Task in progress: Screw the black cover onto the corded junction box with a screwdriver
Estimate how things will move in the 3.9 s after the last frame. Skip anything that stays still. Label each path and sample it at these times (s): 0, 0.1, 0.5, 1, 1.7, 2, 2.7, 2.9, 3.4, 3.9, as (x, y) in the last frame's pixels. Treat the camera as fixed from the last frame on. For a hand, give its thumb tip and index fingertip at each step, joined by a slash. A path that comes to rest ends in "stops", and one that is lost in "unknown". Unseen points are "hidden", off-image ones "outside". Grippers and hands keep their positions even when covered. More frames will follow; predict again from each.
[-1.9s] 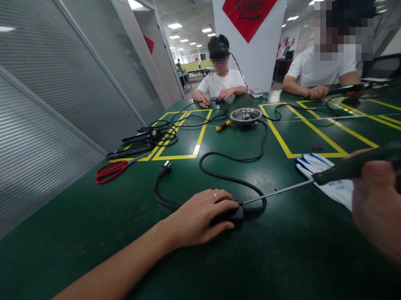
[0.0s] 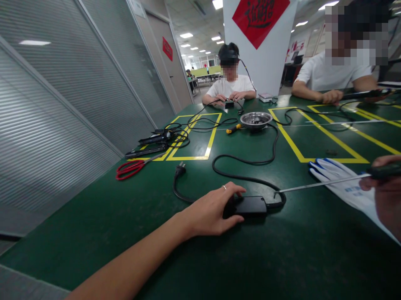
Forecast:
left hand: (242, 223)/(247, 193) (241, 223)/(248, 195) (242, 224)/(248, 197) (242, 221)/(246, 202) (232, 218)/(244, 208) (232, 217)/(244, 207) (238, 216)/(244, 208) (239, 214)/(243, 210) (238, 213)/(248, 213) (238, 211)/(247, 211)

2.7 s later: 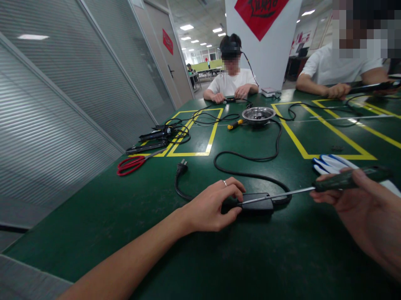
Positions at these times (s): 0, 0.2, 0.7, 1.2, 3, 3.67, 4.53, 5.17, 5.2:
long screwdriver with dark green handle: (318, 187) (321, 187) (326, 186) (328, 186) hidden (331, 187) (330, 202) (318, 200) (318, 200)
black junction box cover: (255, 201) (255, 201) (255, 201) (255, 201) (255, 201) (255, 201) (229, 176) (222, 173) (222, 173)
black junction box base shell: (255, 212) (255, 212) (255, 212) (255, 212) (255, 212) (255, 212) (231, 183) (224, 180) (224, 180)
left hand: (239, 212)/(245, 205) (239, 211)/(244, 207) (239, 209)/(249, 210) (239, 208)/(248, 208) (242, 209)/(251, 209) (243, 209)/(251, 208) (231, 188)/(235, 170) (227, 179)/(223, 170) (227, 179)/(224, 169)
right hand: (354, 173)/(330, 175) (357, 171)/(333, 175) (365, 172)/(341, 174) (364, 172)/(341, 174) unknown

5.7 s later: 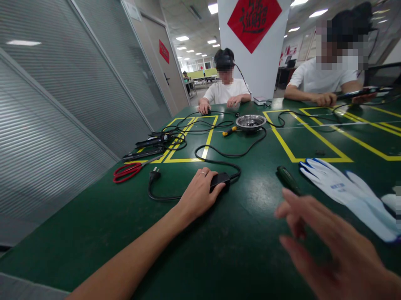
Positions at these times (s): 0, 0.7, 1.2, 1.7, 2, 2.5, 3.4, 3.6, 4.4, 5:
black junction box cover: (219, 179) (233, 191) (270, 183) (277, 178) (267, 174) (268, 176) (268, 176) (268, 176) (268, 176) (271, 180)
black junction box base shell: (221, 186) (219, 187) (218, 188) (223, 190) (222, 190) (221, 190) (244, 215) (247, 216) (246, 218) (243, 217)
circuit board with black power cord: hidden hidden (218, 183) (218, 181) (215, 176) (217, 175) (244, 209) (247, 210) (246, 211) (243, 211)
left hand: (224, 184)/(220, 176) (237, 199)/(234, 184) (220, 191)/(215, 181) (222, 182)/(217, 175) (220, 178)/(215, 172) (219, 177)/(215, 170) (249, 223)/(246, 202) (245, 229)/(250, 197) (244, 223)/(250, 205) (240, 224)/(248, 206)
right hand: (289, 234)/(284, 194) (242, 205)/(238, 180) (274, 171)/(263, 174) (285, 163)/(269, 169) (261, 176)/(259, 168) (232, 199)/(219, 186) (270, 208)/(255, 200) (274, 210)/(257, 199) (267, 215)/(258, 209) (279, 188)/(274, 183)

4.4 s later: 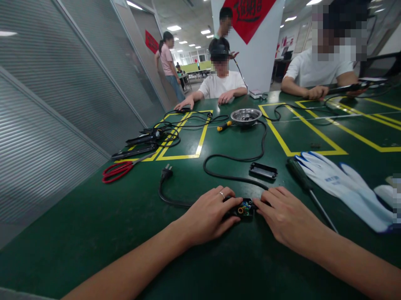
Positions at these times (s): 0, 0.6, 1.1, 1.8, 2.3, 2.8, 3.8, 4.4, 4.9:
long screwdriver with dark green handle: (310, 190) (310, 190) (310, 190) (310, 190) (310, 190) (310, 190) (312, 195) (335, 171) (319, 176)
black junction box cover: (263, 172) (266, 175) (268, 176) (269, 171) (261, 175) (234, 203) stops
left hand: (238, 220)/(244, 202) (234, 221)/(242, 202) (237, 221)/(242, 196) (234, 209)/(240, 195) (234, 203)/(236, 187) (233, 220)/(239, 193) (244, 224)/(249, 191) (243, 221)/(248, 198) (243, 221)/(249, 205)
right hand: (261, 212)/(253, 205) (274, 184)/(269, 178) (275, 183)/(273, 168) (275, 178)/(278, 162) (273, 187)/(273, 166) (262, 217)/(257, 194) (292, 179)/(300, 174) (337, 167)/(375, 151) (322, 178)/(348, 166)

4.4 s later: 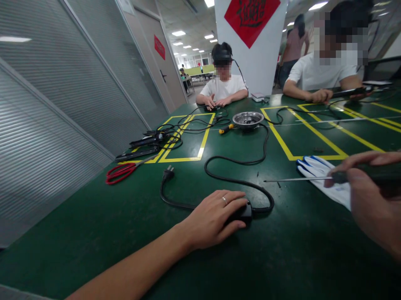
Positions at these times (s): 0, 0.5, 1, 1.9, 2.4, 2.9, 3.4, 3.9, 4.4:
long screwdriver with dark green handle: (338, 178) (323, 182) (336, 185) (329, 184) (340, 181) (354, 178) (304, 191) (301, 193) (303, 190)
small black screw: (258, 174) (255, 180) (249, 204) hidden hidden hidden hidden hidden hidden
small black screw: (279, 184) (279, 184) (279, 184) (279, 184) (273, 186) (267, 188) (227, 207) (227, 209) hidden
left hand: (244, 226)/(250, 202) (245, 226)/(250, 210) (244, 225)/(249, 211) (244, 226)/(253, 206) (233, 203)/(237, 199) (226, 195)/(231, 193) (220, 189)/(227, 188) (222, 190)/(228, 189) (228, 211)/(234, 201)
right hand: (340, 174)/(380, 159) (325, 185)/(352, 173) (349, 175)/(360, 169) (336, 173)/(345, 169) unknown

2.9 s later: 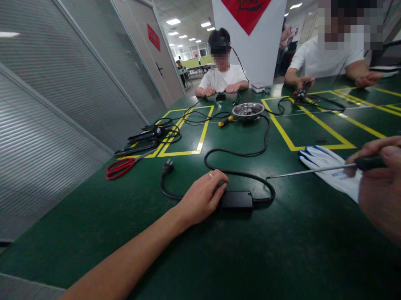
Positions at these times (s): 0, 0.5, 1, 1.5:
long screwdriver with dark green handle: (359, 164) (304, 180) (300, 182) (303, 179)
small black screw: (267, 178) (226, 198) (226, 200) hidden
left hand: (225, 186)/(231, 185) (219, 181)/(226, 179) (221, 182)/(227, 181) (228, 202)/(233, 192)
right hand: (381, 146)/(396, 146) (319, 175)/(312, 170) (314, 177)/(308, 171) (320, 171)/(314, 167)

